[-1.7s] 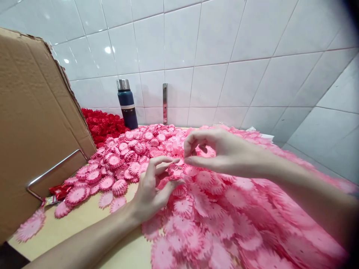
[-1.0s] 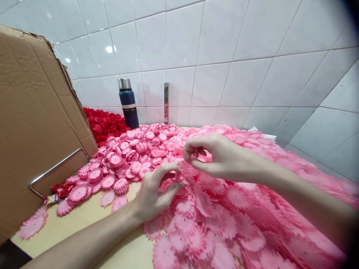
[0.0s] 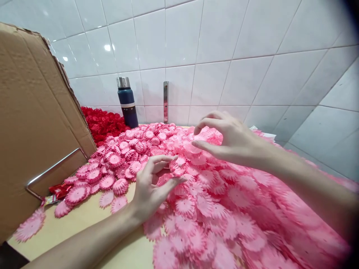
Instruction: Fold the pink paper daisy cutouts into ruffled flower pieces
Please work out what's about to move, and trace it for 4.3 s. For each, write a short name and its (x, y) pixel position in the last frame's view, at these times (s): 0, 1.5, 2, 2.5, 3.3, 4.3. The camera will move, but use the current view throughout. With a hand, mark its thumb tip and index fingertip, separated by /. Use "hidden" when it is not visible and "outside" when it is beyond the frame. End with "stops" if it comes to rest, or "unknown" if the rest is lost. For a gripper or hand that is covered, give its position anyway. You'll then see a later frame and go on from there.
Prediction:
pink paper daisy cutout: hidden (181, 161) (179, 163) (179, 164) (181, 165) (198, 139)
left hand: (183, 180)/(173, 160) (181, 173)/(176, 161) (179, 176)/(178, 167) (179, 177)/(179, 171) (180, 180)/(183, 174) (173, 171)/(171, 170)
right hand: (196, 142)/(196, 139) (194, 160)/(198, 164) (187, 166)/(190, 167) (189, 164)/(192, 167) (193, 163)/(182, 171) (202, 137)/(202, 135)

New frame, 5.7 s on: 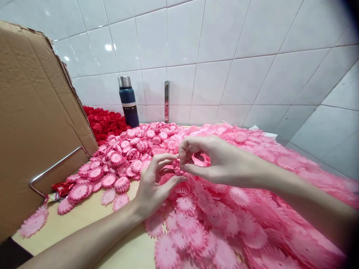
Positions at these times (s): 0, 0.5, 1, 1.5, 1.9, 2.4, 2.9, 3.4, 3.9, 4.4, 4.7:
left hand: (183, 178)/(177, 160) (184, 179)/(180, 160) (184, 179)/(185, 167) (185, 178)/(185, 173) (186, 181)/(186, 165) (186, 181)/(184, 175) (184, 181)/(185, 171) (183, 182)/(184, 169) (183, 181)/(183, 175) stops
right hand: (188, 165)/(185, 166) (192, 164)/(188, 165) (195, 161)/(191, 163) (196, 161)/(193, 163) (193, 163)/(191, 163) (193, 167)/(192, 168) (192, 165)/(192, 164) (190, 172)/(188, 169) (194, 168)/(194, 164) stops

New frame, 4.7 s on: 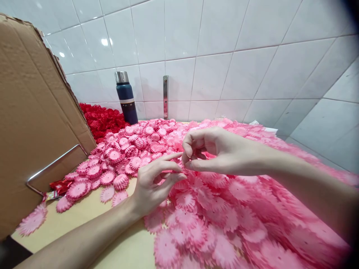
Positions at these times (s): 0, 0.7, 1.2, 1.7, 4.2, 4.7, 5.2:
left hand: (180, 178)/(184, 171) (178, 173)/(182, 174) (180, 174)/(180, 172) (180, 174)/(180, 173) (206, 184)/(196, 160) (239, 155)/(239, 135) (228, 164)/(229, 148)
right hand: (191, 166)/(191, 161) (198, 156)/(199, 159) (195, 156)/(190, 159) (194, 154)/(190, 159) unknown

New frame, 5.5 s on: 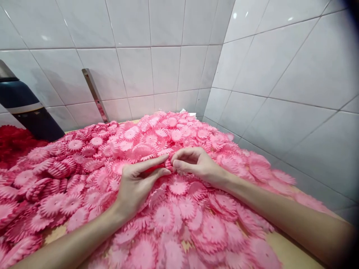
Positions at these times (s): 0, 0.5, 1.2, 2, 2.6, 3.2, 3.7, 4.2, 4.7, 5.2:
pink paper daisy cutout: (169, 163) (168, 162) (168, 163) (168, 164) (170, 160) (173, 167) (179, 151) hidden hidden hidden
left hand: (169, 171)/(168, 155) (168, 171)/(167, 154) (168, 170)/(168, 156) (169, 171)/(169, 157) (167, 167)/(166, 157) (173, 178)/(176, 158) (166, 169)/(166, 157) (167, 167)/(166, 154) (168, 168)/(167, 156) (169, 168)/(168, 156)
right hand: (171, 165)/(172, 167) (172, 164)/(171, 163) (172, 167)/(173, 163) (174, 169)/(179, 167) (178, 157)/(185, 160) (176, 164)/(174, 159) (182, 148)/(194, 155) (174, 164)/(174, 161) stops

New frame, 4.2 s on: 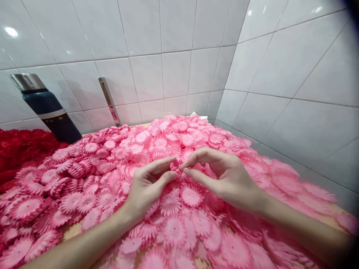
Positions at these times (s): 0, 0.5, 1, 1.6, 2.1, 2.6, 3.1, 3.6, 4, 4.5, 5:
pink paper daisy cutout: (177, 167) (178, 168) (179, 169) (179, 168) (182, 165) (180, 170) (181, 172) (182, 171) (183, 175) (190, 162) hidden
left hand: (179, 172)/(177, 159) (179, 174)/(178, 161) (180, 174)/(180, 161) (181, 175)/(179, 161) (178, 173)/(178, 160) (182, 178)/(183, 163) (182, 179)/(184, 164) (182, 179)/(182, 164) (186, 184)/(187, 168) (177, 170)/(176, 161) (181, 173)/(179, 163)
right hand: (186, 171)/(186, 167) (187, 171)/(185, 169) (188, 170)/(185, 168) (188, 169)/(189, 171) (193, 163)/(195, 165) (190, 173)/(186, 170) (192, 176)/(188, 174) (194, 170)/(186, 175) (191, 174)/(190, 179) (196, 168)/(207, 172) (188, 172)/(189, 171)

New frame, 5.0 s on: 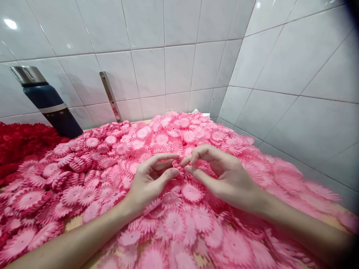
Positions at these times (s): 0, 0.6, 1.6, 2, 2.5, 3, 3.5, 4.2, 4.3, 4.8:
pink paper daisy cutout: (179, 164) (181, 166) (184, 163) (183, 167) (184, 170) (191, 154) hidden hidden hidden hidden
left hand: (182, 169)/(180, 159) (182, 172)/(181, 160) (181, 170)/(181, 159) (184, 175)/(184, 161) (186, 179)/(186, 164) (178, 164)/(175, 154) (181, 172)/(180, 153) (184, 176)/(183, 158) (184, 176)/(182, 157) (178, 168)/(179, 159)
right hand: (189, 168)/(190, 167) (191, 168)/(190, 169) (196, 160)/(197, 160) (193, 167)/(188, 169) (191, 169)/(193, 174) (195, 158)/(210, 160) (186, 174)/(196, 167) (188, 167)/(200, 164) (189, 168)/(201, 165) (193, 164)/(189, 164)

